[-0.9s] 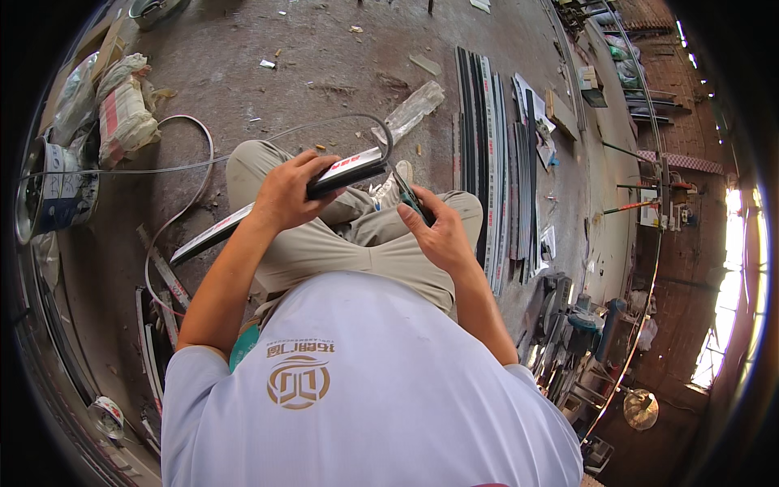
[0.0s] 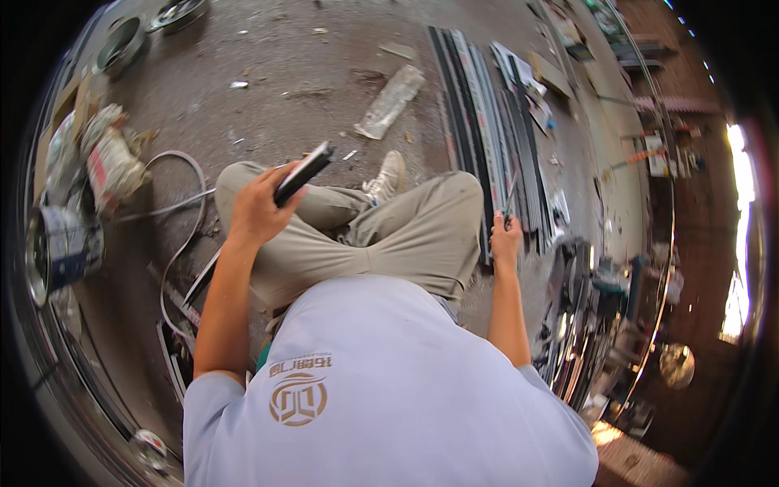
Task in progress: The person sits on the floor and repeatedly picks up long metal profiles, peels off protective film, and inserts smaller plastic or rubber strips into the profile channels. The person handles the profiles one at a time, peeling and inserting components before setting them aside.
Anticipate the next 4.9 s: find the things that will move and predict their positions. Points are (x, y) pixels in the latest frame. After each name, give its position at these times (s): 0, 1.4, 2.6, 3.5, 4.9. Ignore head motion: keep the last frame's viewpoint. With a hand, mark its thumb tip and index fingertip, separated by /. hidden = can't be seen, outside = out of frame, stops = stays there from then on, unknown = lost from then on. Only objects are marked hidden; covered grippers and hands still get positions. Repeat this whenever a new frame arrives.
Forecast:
long black metal profile with printed film: (262, 213) (324, 164) (445, 185) (451, 132) (451, 132)
left hand: (302, 190)/(297, 163) (428, 225)/(441, 211) (257, 194)/(245, 178) (226, 201)/(223, 196) (295, 173)/(295, 157)
right hand: (495, 215)/(496, 219) (434, 237)/(444, 220) (450, 244)/(455, 248) (473, 200)/(488, 197) (318, 169)/(306, 134)

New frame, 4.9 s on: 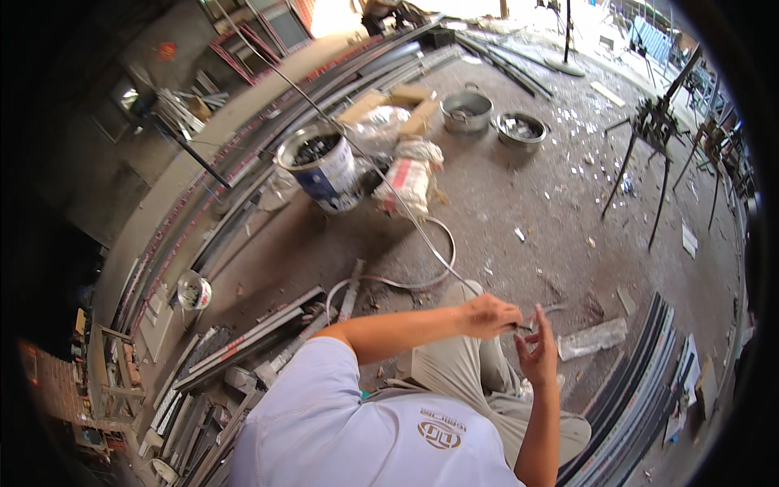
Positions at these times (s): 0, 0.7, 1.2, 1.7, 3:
long gray sealing strip: (453, 273) (500, 247) (459, 184) (396, 285) (480, 295)
left hand: (508, 328)/(517, 319) (360, 48)/(351, 44) unknown
right hand: (521, 339)/(536, 312) (556, 363)/(554, 363) (562, 356)/(557, 363) (563, 358)/(556, 366) (532, 358)/(532, 356)

